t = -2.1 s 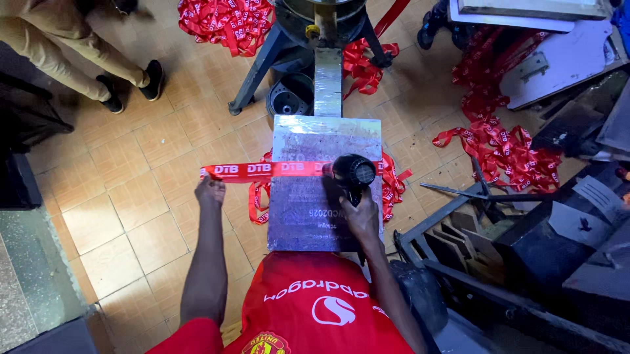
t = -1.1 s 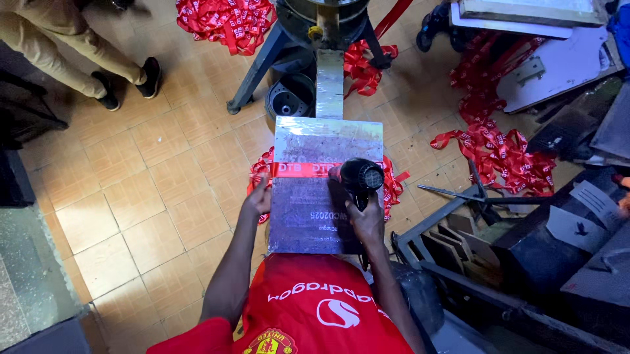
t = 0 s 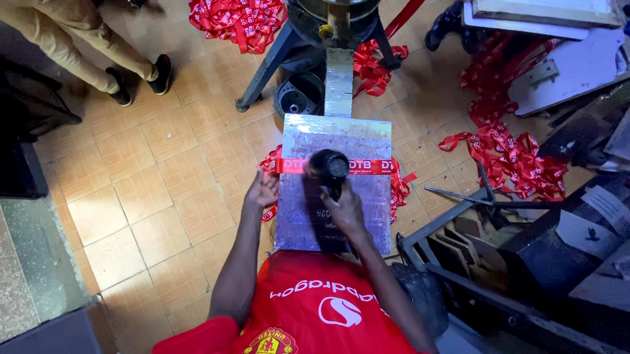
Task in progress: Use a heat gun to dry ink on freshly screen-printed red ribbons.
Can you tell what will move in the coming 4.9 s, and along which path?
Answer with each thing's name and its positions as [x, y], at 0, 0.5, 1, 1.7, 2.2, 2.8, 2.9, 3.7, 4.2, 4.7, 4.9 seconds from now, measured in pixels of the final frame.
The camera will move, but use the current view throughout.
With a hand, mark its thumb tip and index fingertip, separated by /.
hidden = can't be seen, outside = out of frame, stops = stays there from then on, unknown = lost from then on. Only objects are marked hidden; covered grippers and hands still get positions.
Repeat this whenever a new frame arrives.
black heat gun: [329, 168] [330, 168] [393, 172] [372, 167] [318, 168] [391, 170] [397, 170] [323, 169] [373, 168] [374, 170] [342, 169]
red ribbon with white DTB print: [307, 166] [303, 165] [351, 167] [350, 166] [345, 170] [348, 180] stops
left hand: [261, 166]/[271, 172] [290, 175]/[283, 157] [342, 192]/[330, 166] [332, 189]/[321, 167] [310, 188]/[298, 170] stops
right hand: [324, 194]/[335, 184] [325, 193]/[337, 186] [376, 192]/[389, 189] [360, 190]/[373, 186] [318, 192]/[331, 186] [377, 193]/[390, 189] [383, 192]/[397, 190] [319, 193]/[331, 185] [360, 189]/[374, 184] [362, 192]/[374, 188] [336, 194]/[348, 187]

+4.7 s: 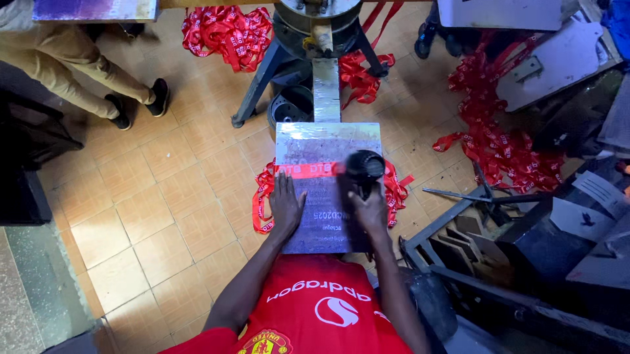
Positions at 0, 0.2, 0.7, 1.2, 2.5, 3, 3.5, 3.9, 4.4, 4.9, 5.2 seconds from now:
black heat gun: [364, 169] [333, 170] [327, 171] [388, 166] [371, 171] [379, 168] [308, 169] [352, 170] [388, 170] [328, 169] [320, 171]
red ribbon with white DTB print: [326, 170] [326, 170] [326, 170] [326, 170] [326, 170] [326, 170] [326, 170] [326, 170] [326, 170] [326, 170] [283, 175]
left hand: [307, 193]/[290, 176] [307, 192]/[290, 176] [305, 192]/[288, 177] [305, 192]/[287, 177] [304, 192]/[286, 177] [298, 191]/[282, 177] [274, 188]/[259, 179] [291, 187]/[278, 176] [292, 186]/[277, 173] [289, 187]/[271, 175] [280, 187]/[263, 177]
right hand: [353, 191]/[366, 186] [328, 194]/[340, 187] [324, 193]/[338, 187] [374, 185]/[390, 186] [360, 192]/[374, 189] [364, 189]/[377, 184] [306, 192]/[318, 183] [342, 192]/[356, 186] [371, 191]/[387, 188] [325, 191]/[337, 185] [317, 193]/[329, 185]

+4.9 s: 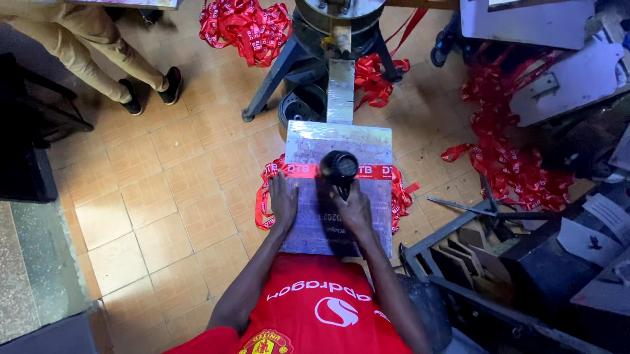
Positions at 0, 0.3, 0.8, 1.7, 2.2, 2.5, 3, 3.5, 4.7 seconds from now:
black heat gun: [339, 169] [331, 171] [358, 176] [383, 179] [413, 186] [405, 180] [327, 176] [369, 178] [316, 169]
red ribbon with white DTB print: [314, 171] [303, 171] [299, 172] [339, 167] [370, 165] [367, 166] [347, 172] [330, 172] [329, 171]
left hand: [297, 184]/[280, 170] [288, 184]/[272, 172] [246, 185]/[222, 173] [306, 185]/[292, 164] [350, 194]/[340, 170] [336, 187]/[323, 165] [308, 183]/[291, 166] [298, 171]/[291, 180] [278, 176]/[264, 169]
right hand: [334, 191]/[346, 186] [327, 193]/[339, 185] [349, 196]/[362, 190] [373, 198]/[385, 194] [395, 203]/[407, 201] [387, 199]/[402, 195] [324, 197]/[336, 190] [356, 198]/[368, 192] [310, 193]/[320, 185]

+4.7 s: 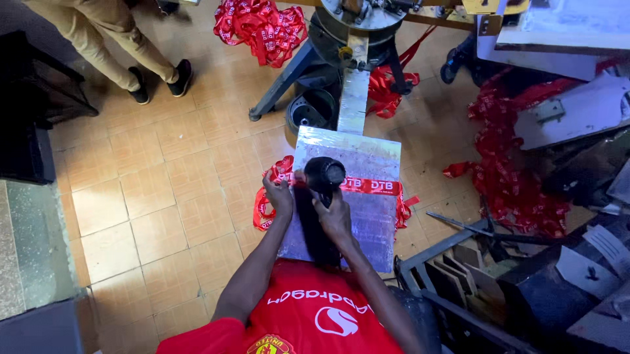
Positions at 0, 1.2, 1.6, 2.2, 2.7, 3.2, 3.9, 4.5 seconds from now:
black heat gun: [325, 176] [334, 184] [330, 185] [384, 187] [396, 191] [322, 182] [387, 192] [323, 184]
red ribbon with white DTB print: [350, 185] [356, 185] [352, 186] [337, 182] [337, 182] [348, 184] [337, 183] [349, 184]
left hand: [284, 179]/[270, 170] [288, 176]/[296, 189] [290, 173]/[289, 181] [293, 176]/[288, 183] [291, 176]/[287, 184] stops
right hand: [317, 199]/[327, 192] [330, 206]/[342, 201] [327, 207]/[340, 202] [369, 205]/[381, 203] [377, 208]/[391, 205] [317, 203]/[330, 196] [374, 210]/[386, 210] [320, 205]/[332, 198]

